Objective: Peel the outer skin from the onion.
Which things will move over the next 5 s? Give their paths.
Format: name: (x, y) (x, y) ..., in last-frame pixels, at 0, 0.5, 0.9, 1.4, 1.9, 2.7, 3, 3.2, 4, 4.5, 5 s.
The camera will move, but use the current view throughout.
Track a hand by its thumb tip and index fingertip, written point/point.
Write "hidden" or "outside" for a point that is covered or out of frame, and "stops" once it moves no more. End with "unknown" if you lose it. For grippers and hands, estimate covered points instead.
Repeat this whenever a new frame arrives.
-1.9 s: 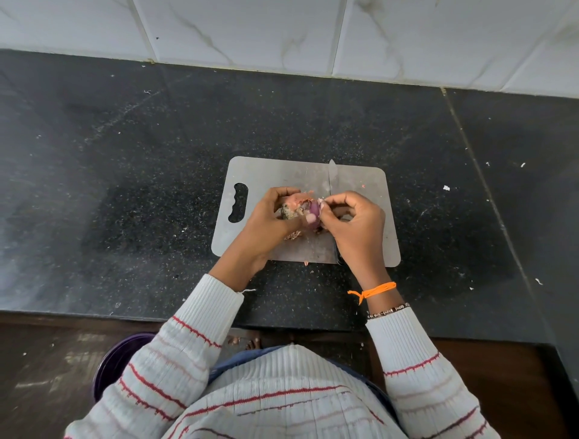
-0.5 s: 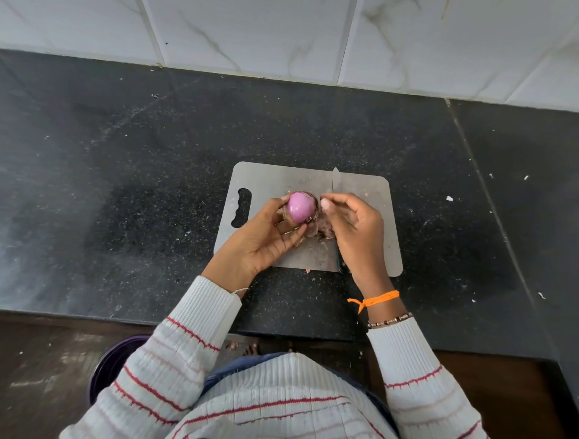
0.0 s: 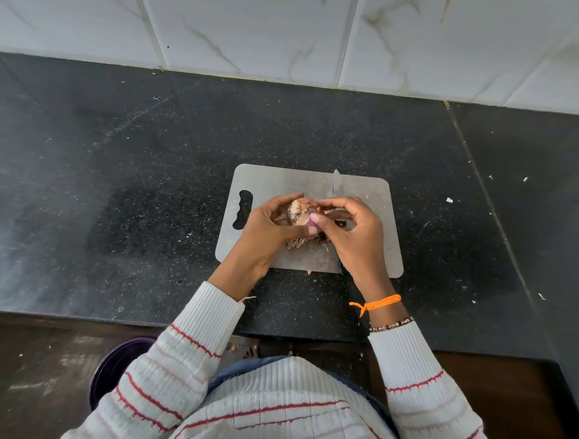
red onion: (304, 216) (308, 221) (306, 217) (308, 220) (307, 231) (305, 234) (304, 227) (302, 221) (305, 213) stops
left hand: (318, 234)/(307, 200) (314, 236)/(308, 204) (314, 227)/(304, 196) (320, 231)/(304, 200) (320, 234)/(311, 214) (318, 241)/(316, 217) (320, 236)/(313, 207) (320, 234)/(312, 200) (297, 197)/(304, 205) (300, 201)/(299, 211) (300, 199)/(299, 210)
right hand: (314, 212)/(319, 203) (337, 214)/(336, 215) (338, 219)/(333, 215) (326, 209)/(324, 210) (324, 216)/(321, 218) (323, 227)/(315, 224) (325, 219)/(319, 218) (324, 214)/(319, 214) (319, 202)/(322, 194) (325, 208)/(322, 206) (320, 207)/(320, 206)

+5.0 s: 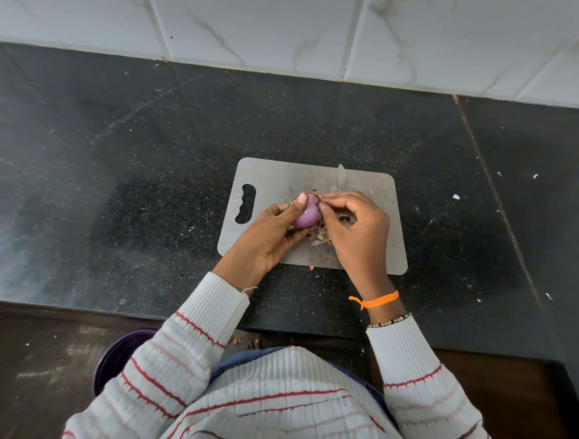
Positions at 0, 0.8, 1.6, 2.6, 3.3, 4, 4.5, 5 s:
red onion: (307, 211) (311, 217) (309, 212) (304, 214) (307, 223) (305, 209) (310, 214) (310, 212)
left hand: (303, 193)/(302, 204) (309, 217)/(321, 200) (315, 219)/(312, 195) (310, 219)/(308, 199) (317, 225)/(308, 210) (306, 217)/(306, 193) (313, 222)/(310, 197) (318, 220)/(307, 194)
right hand: (324, 202)/(324, 201) (346, 206)/(345, 206) (342, 198)/(334, 193) (323, 205)/(323, 198) (325, 214)/(325, 214) (336, 205)/(329, 197) (326, 209)/(327, 204) (329, 209)/(328, 202)

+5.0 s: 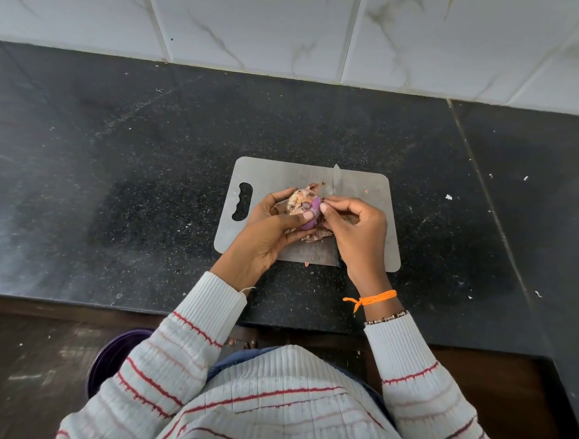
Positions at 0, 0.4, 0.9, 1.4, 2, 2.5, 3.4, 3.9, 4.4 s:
left hand: (312, 217)/(303, 192) (312, 222)/(304, 194) (311, 220)/(308, 196) (295, 205)/(308, 195) (300, 208)/(305, 203) (298, 213)/(298, 204) (301, 213)/(297, 203) (297, 212)/(301, 195) (309, 223)/(307, 196)
right hand: (323, 206)/(323, 199) (329, 208)/(327, 204) (333, 202)/(332, 202) (338, 219)/(337, 218) (311, 206)/(315, 199) (320, 204)/(317, 204) (328, 198)/(328, 201) (344, 219)/(330, 214) (321, 207)/(321, 201)

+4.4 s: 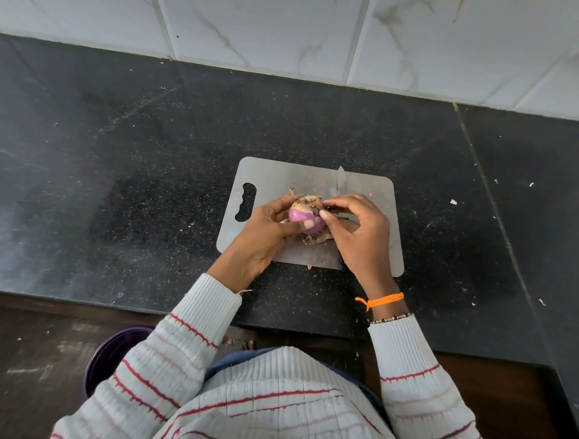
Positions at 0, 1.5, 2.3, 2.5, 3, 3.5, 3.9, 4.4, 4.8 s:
left hand: (314, 226)/(312, 198) (309, 210)/(313, 200) (304, 200)/(319, 211) (305, 205)/(321, 219) (323, 224)/(317, 198) (324, 229)/(320, 196) (321, 232)/(317, 195) (319, 227)/(318, 198) (318, 221)/(318, 198)
right hand: (325, 210)/(326, 203) (350, 214)/(344, 206) (331, 219)/(333, 211) (335, 224)/(332, 219) (334, 205)/(332, 197) (327, 214)/(330, 209) (331, 214)/(329, 212) (342, 205)/(343, 208) (336, 205)/(333, 198)

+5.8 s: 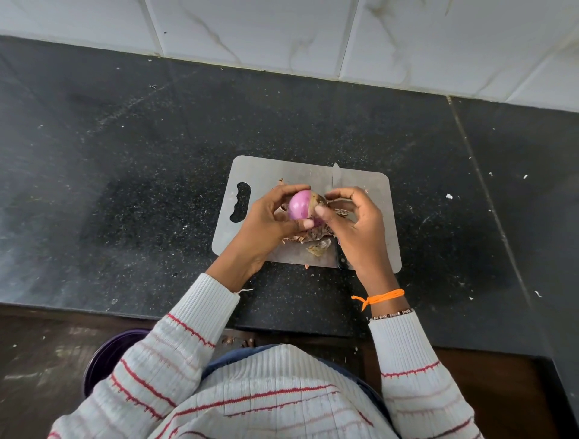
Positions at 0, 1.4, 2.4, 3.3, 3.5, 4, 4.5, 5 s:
red onion: (308, 209) (306, 214) (312, 221) (302, 206) (310, 209) (315, 217) (319, 220) (325, 218)
left hand: (313, 228)/(312, 191) (318, 230)/(308, 201) (328, 233)/(315, 203) (319, 236)/(302, 164) (309, 238)/(304, 172) (295, 203)/(299, 190) (312, 211)/(313, 198) (314, 207)/(320, 195)
right hand: (316, 207)/(325, 199) (327, 199)/(330, 204) (325, 206)/(326, 208) (299, 218)/(311, 184) (300, 226)/(312, 187) (310, 221)/(316, 196) (331, 208)/(314, 202) (342, 201)/(318, 201)

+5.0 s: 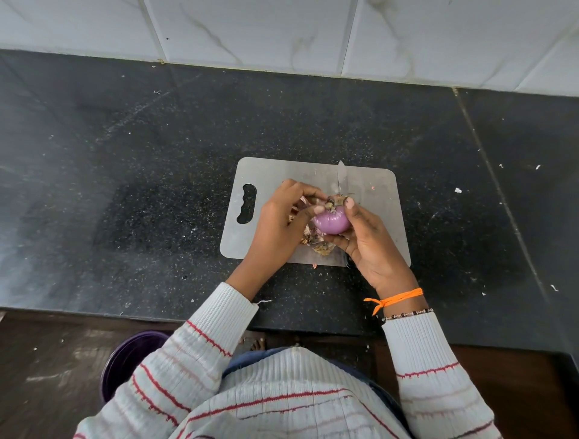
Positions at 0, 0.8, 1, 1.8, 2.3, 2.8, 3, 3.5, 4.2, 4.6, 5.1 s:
left hand: (320, 207)/(325, 195) (297, 195)/(302, 202) (325, 208)/(321, 203) (330, 214)/(319, 196) (306, 203)/(308, 203) (322, 215)/(325, 193) (320, 211)/(322, 202) (293, 194)/(298, 204) (323, 225)/(329, 188) (318, 205)/(318, 202) (316, 205)/(314, 210)
right hand: (348, 199)/(323, 201) (334, 202)/(314, 204) (339, 199)/(316, 205) (311, 229)/(332, 189) (312, 228)/(328, 195) (312, 232)/(327, 190) (310, 234)/(325, 192) (313, 234)/(329, 194) (333, 215)/(334, 191) (323, 239)/(325, 198) (324, 246)/(329, 199)

